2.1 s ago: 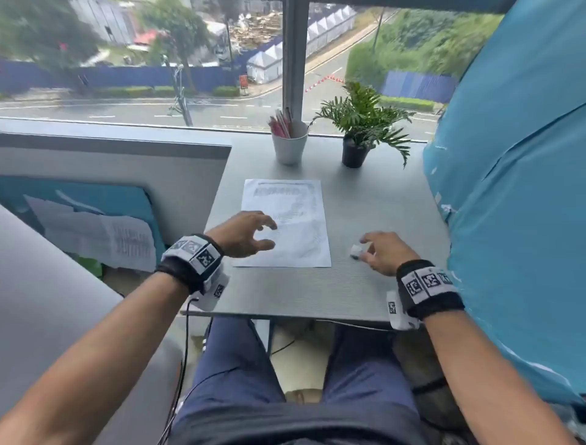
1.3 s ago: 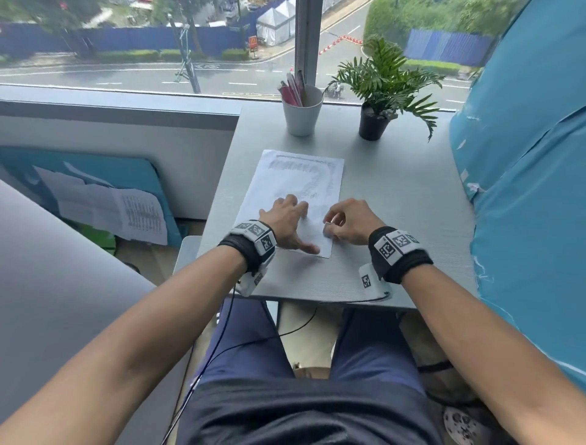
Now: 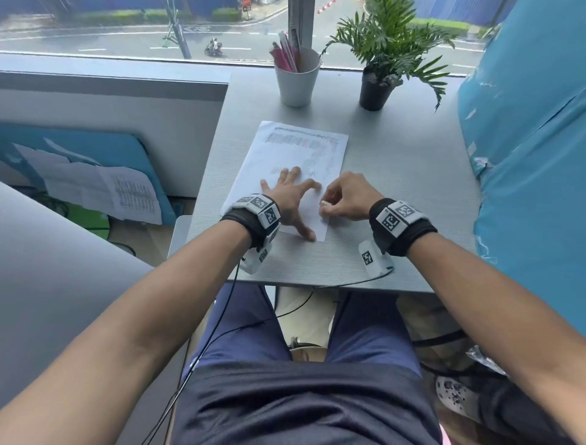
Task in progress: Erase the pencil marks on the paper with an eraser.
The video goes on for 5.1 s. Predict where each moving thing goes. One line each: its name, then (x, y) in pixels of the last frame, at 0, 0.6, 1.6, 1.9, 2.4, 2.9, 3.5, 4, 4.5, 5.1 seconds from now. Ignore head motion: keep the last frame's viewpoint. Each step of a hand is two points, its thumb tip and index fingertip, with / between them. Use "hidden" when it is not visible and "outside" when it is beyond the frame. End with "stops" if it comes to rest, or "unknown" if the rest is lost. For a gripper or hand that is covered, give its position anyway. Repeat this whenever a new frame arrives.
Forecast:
white paper sheet with pencil marks: (289, 177) (292, 175) (290, 177) (290, 176) (290, 178) (291, 178) (296, 188) stops
small white eraser: (323, 205) (310, 227) (307, 224) (306, 224) (321, 193) (306, 219) (325, 198) (311, 226) (334, 196) (330, 199)
left hand: (314, 243)/(319, 186) (308, 247)/(322, 184) (308, 251)/(319, 185) (307, 251)/(320, 186) (306, 253)/(321, 188) (305, 254)/(319, 184) (310, 256)/(323, 194) (308, 258)/(324, 189) stops
right hand: (323, 212)/(323, 208) (312, 230)/(314, 227) (310, 229)/(311, 230) (310, 229)/(312, 231) (320, 197)/(323, 197) (309, 222)/(312, 223) (324, 205)/(328, 197) (313, 231)/(314, 233) (333, 202)/(335, 200) (327, 204)/(331, 203)

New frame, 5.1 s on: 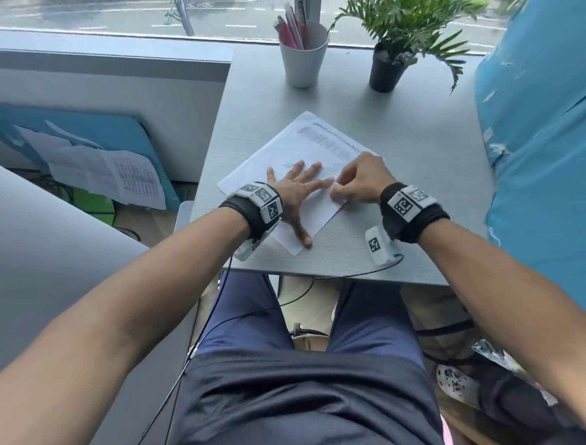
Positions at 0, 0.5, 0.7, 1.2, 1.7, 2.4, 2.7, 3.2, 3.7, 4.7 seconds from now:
white paper sheet with pencil marks: (302, 177) (301, 179) (301, 179) (301, 179) (301, 179) (296, 184) (296, 186) (296, 187) (296, 187) (285, 195)
small white eraser: (335, 186) (311, 214) (331, 184) (317, 201) (332, 181) (333, 189) (348, 177) (318, 207) (338, 189) (327, 200)
left hand: (308, 249)/(329, 179) (308, 250)/(326, 177) (309, 250)/(328, 180) (308, 251)/(328, 177) (306, 251)/(327, 178) (321, 239)/(328, 190) (319, 240)/(338, 176) (316, 241)/(334, 173) stops
right hand: (332, 192)/(337, 191) (312, 221)/(316, 220) (328, 190)/(332, 191) (319, 205)/(322, 205) (328, 187)/(334, 188) (330, 192)/(334, 193) (344, 184)/(347, 180) (320, 211)/(323, 212) (336, 193)/(339, 194) (323, 204)/(324, 201)

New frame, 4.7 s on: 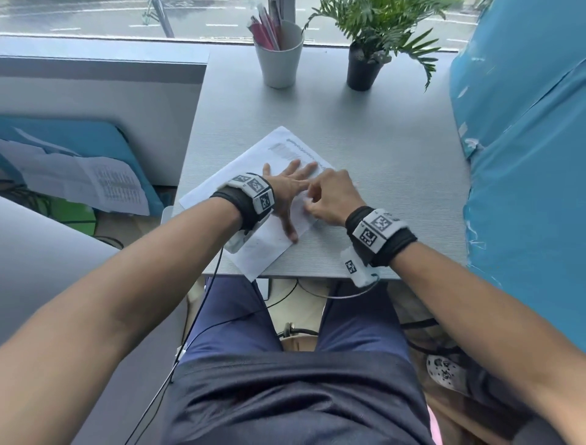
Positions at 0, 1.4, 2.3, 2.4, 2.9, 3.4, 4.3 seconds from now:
white paper sheet with pencil marks: (266, 197) (265, 198) (264, 199) (264, 198) (264, 199) (255, 197) (263, 177)
small white eraser: (308, 201) (309, 208) (323, 194) (327, 188) (295, 222) (324, 196) (322, 216)
left hand: (295, 245)/(321, 182) (290, 249)/(321, 177) (288, 248)/(322, 177) (288, 249)/(322, 178) (290, 249)/(323, 176) (310, 233)/(323, 184) (289, 223)/(314, 186)
right hand: (304, 205)/(305, 202) (307, 218)/(312, 214) (320, 201)/(324, 198) (323, 195)/(327, 193) (296, 228)/(302, 229) (322, 202)/(327, 200) (319, 221)/(324, 217)

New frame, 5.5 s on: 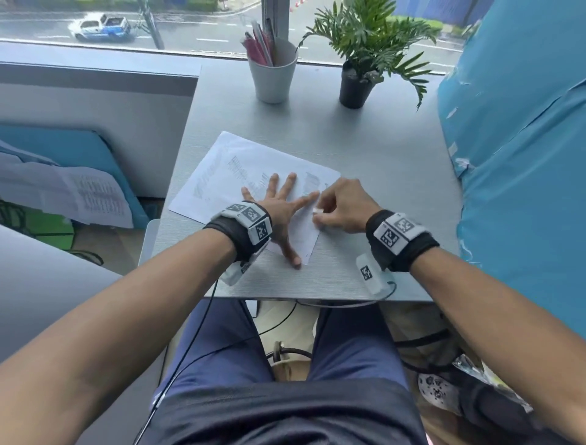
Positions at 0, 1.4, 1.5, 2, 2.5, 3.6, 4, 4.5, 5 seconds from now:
white paper sheet with pencil marks: (261, 194) (260, 195) (260, 194) (260, 195) (259, 197) (249, 200) stops
small white eraser: (317, 212) (307, 223) (300, 242) (322, 199) (308, 224) (308, 226) (307, 226) (310, 229) (310, 233)
left hand: (298, 271)/(316, 192) (298, 271)/(316, 191) (298, 271)/(317, 190) (296, 270)/(316, 191) (297, 271)/(316, 191) (305, 256)/(318, 197) stops
right hand: (316, 220)/(320, 219) (307, 230)/(311, 230) (300, 252)/(306, 250) (319, 206)/(324, 206) (309, 232)/(315, 233) (308, 228)/(312, 231) (306, 231)/(309, 231) (307, 235)/(312, 231) (308, 239)/(311, 236)

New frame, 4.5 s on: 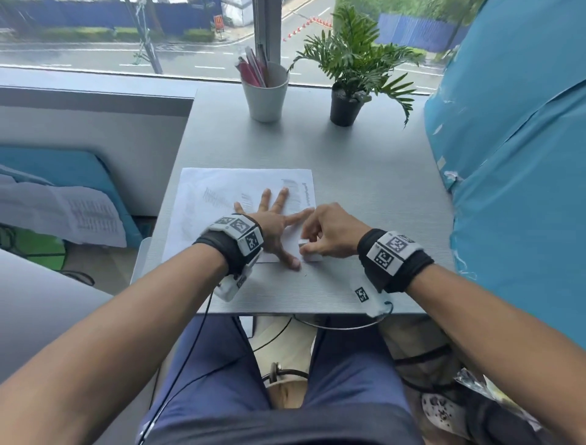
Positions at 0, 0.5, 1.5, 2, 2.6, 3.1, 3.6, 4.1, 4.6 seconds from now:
small white eraser: (303, 242) (304, 246) (312, 219) (310, 219) (304, 211) (299, 238) (302, 213) (296, 218) (286, 236)
left hand: (300, 272)/(310, 209) (299, 271)/(310, 208) (301, 267)/(295, 207) (315, 287)/(311, 238) (292, 263)/(299, 204) (292, 265)/(299, 204) stops
right hand: (301, 248)/(305, 245) (302, 252)/(305, 249) (309, 221)/(309, 213) (309, 222)/(308, 215) (301, 218)/(303, 212) (297, 245)/(300, 241) (299, 222)/(305, 219) (296, 225)/(300, 223) (288, 242)/(294, 241)

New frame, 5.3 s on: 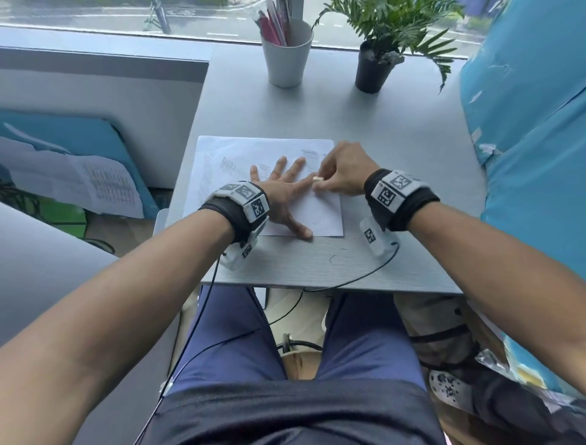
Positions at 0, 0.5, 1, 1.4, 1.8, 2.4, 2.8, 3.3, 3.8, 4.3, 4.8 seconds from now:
white paper sheet with pencil marks: (264, 184) (263, 184) (265, 185) (264, 185) (268, 180) (284, 165) stops
small white eraser: (318, 179) (312, 183) (299, 205) (319, 167) (329, 174) (334, 171) (325, 182) (337, 175) (314, 198) (319, 181) (322, 172)
left hand: (311, 242)/(315, 174) (311, 242)/(313, 170) (310, 243)/(312, 166) (309, 241)/(313, 166) (286, 227)/(305, 165) (310, 229)/(324, 167) (311, 234)/(323, 164) (312, 234)/(324, 164) (313, 235)/(322, 165) (314, 235)/(317, 162) (314, 235)/(314, 160)
right hand: (315, 187)/(322, 187) (310, 190)/(317, 190) (302, 211)/(310, 213) (315, 175)/(321, 175) (327, 181)/(330, 179) (328, 177)/(334, 172) (319, 187)/(327, 187) (332, 178)/(339, 181) (314, 203)/(322, 203) (316, 186)/(322, 186) (314, 177)/(323, 177)

